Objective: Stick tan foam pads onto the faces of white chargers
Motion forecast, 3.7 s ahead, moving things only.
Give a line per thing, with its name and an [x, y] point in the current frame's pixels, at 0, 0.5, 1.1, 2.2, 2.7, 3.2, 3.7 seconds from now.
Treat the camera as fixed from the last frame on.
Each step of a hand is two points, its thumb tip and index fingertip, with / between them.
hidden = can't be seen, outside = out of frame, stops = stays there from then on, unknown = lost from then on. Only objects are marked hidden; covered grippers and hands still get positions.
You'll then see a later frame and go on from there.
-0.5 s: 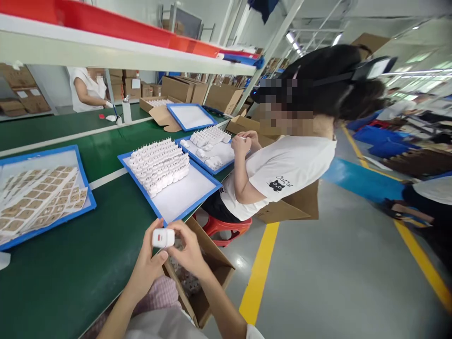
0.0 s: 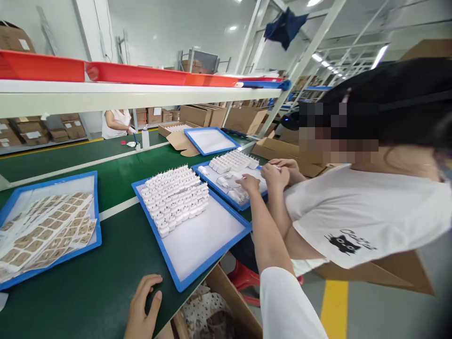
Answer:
white USB charger: hidden hidden [174, 225] outside outside outside outside
left hand: [158, 282]/[163, 282] [161, 283]/[166, 286] [156, 289]/[162, 287] outside outside outside outside

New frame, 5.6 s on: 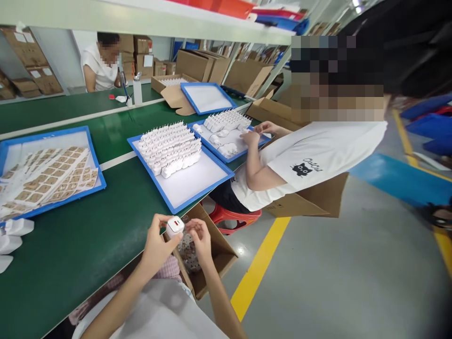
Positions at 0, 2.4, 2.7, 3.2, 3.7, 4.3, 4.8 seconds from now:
white USB charger: hidden hidden hidden hidden [180, 168] [147, 242] [141, 266]
left hand: [178, 232]/[171, 223] [170, 207]/[173, 212] [170, 207]/[173, 211] [171, 207]/[174, 212] [164, 203]/[165, 206] [155, 244]/[151, 237] [152, 294]/[139, 252]
right hand: [185, 227]/[186, 217] [212, 134]/[215, 132] [212, 138]/[216, 135] [189, 157]/[185, 147] [175, 177]/[174, 177] [170, 255]/[163, 249] [143, 273]/[142, 279]

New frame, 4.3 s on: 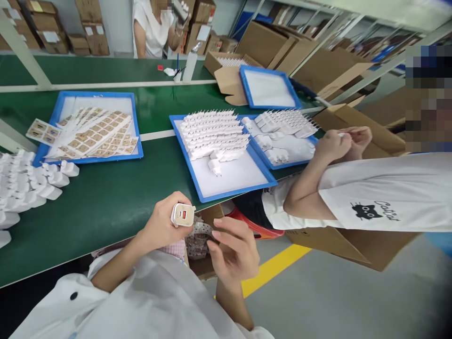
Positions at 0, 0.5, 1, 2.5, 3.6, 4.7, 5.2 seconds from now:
white USB charger: [182, 216] [176, 235] [176, 232] [178, 208] [279, 145] hidden hidden
white USB charger: [215, 167] [215, 167] [215, 167] [215, 167] [215, 167] [180, 208] [179, 230]
tan pad backing paper: hidden hidden hidden hidden hidden [181, 206] [181, 228]
left hand: [189, 221]/[188, 212] [184, 261]/[178, 222] [182, 260]/[172, 224] [187, 211]/[186, 202] [188, 181]/[187, 183] [199, 220]/[187, 209] [189, 249]/[184, 225]
right hand: [208, 235]/[208, 227] [184, 242]/[186, 247] [180, 241]/[189, 243] [203, 217]/[206, 212] [273, 144]/[282, 141] [192, 225]/[192, 215] [184, 237]/[178, 241]

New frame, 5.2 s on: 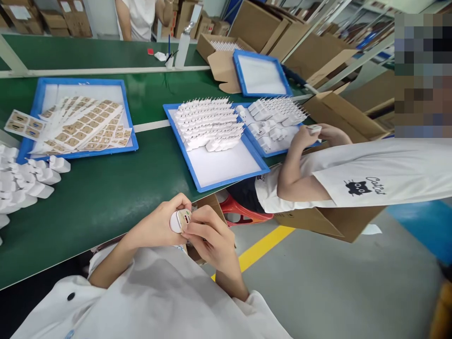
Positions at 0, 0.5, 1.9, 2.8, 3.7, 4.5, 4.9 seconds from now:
white USB charger: [179, 221] [181, 220] [186, 218] [188, 220] [191, 222] [191, 229] [187, 223]
tan pad backing paper: [184, 219] [187, 219] [191, 215] [194, 218] [198, 220] [193, 228] [190, 223]
left hand: [191, 238]/[186, 215] [192, 235]/[186, 213] [200, 228]/[185, 208] [206, 233]/[187, 211] [209, 237]/[190, 211] [209, 251]/[186, 221] [198, 236]/[182, 216]
right hand: [187, 227]/[181, 232] [191, 226]/[186, 232] [191, 224]/[189, 230] [197, 226]/[196, 235] [197, 230]/[196, 238] [189, 239]/[189, 249] [190, 235]/[187, 241]

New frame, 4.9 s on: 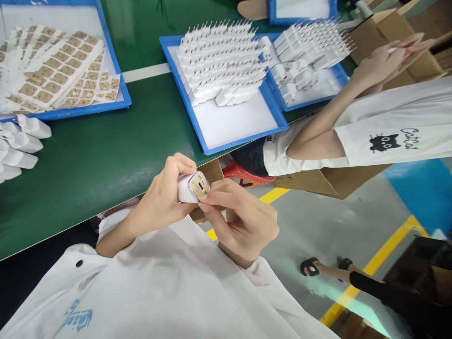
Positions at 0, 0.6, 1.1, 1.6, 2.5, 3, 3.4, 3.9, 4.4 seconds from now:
white USB charger: [193, 187] [192, 190] [197, 187] [200, 180] hidden hidden hidden hidden hidden
tan pad backing paper: [200, 186] [200, 189] [239, 161] hidden hidden hidden hidden hidden hidden
long sheet of tan foam pads: hidden hidden hidden hidden hidden hidden hidden [41, 107] [54, 133]
left hand: [208, 199]/[191, 178] [212, 202]/[193, 179] [211, 199]/[202, 176] [220, 193]/[215, 172] [159, 177]/[160, 170] [169, 181]/[167, 172] [156, 194]/[159, 188] [135, 203]/[139, 199] [50, 186]/[84, 167]
right hand: [201, 199]/[199, 205] [201, 190]/[206, 202] [235, 160]/[229, 162] [203, 179]/[205, 165] unknown

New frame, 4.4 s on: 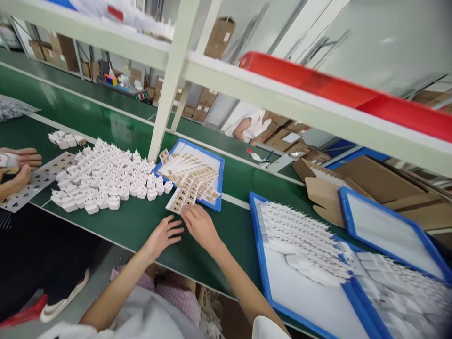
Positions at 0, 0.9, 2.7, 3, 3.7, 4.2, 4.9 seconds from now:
long sheet of tan foam pads: [185, 193] [182, 210] [220, 300] [204, 275] hidden hidden hidden
short sheet of tan foam pads: hidden hidden [254, 326] [305, 292] outside [259, 277] [207, 256]
left hand: [167, 216]/[178, 217] [181, 239]/[181, 229] [231, 310]/[210, 298] [200, 259]/[187, 258] unknown
right hand: [185, 213]/[182, 217] [162, 222]/[159, 227] [266, 317]/[246, 298] outside/[332, 321] outside [278, 278]/[277, 271] [215, 250]/[211, 248]

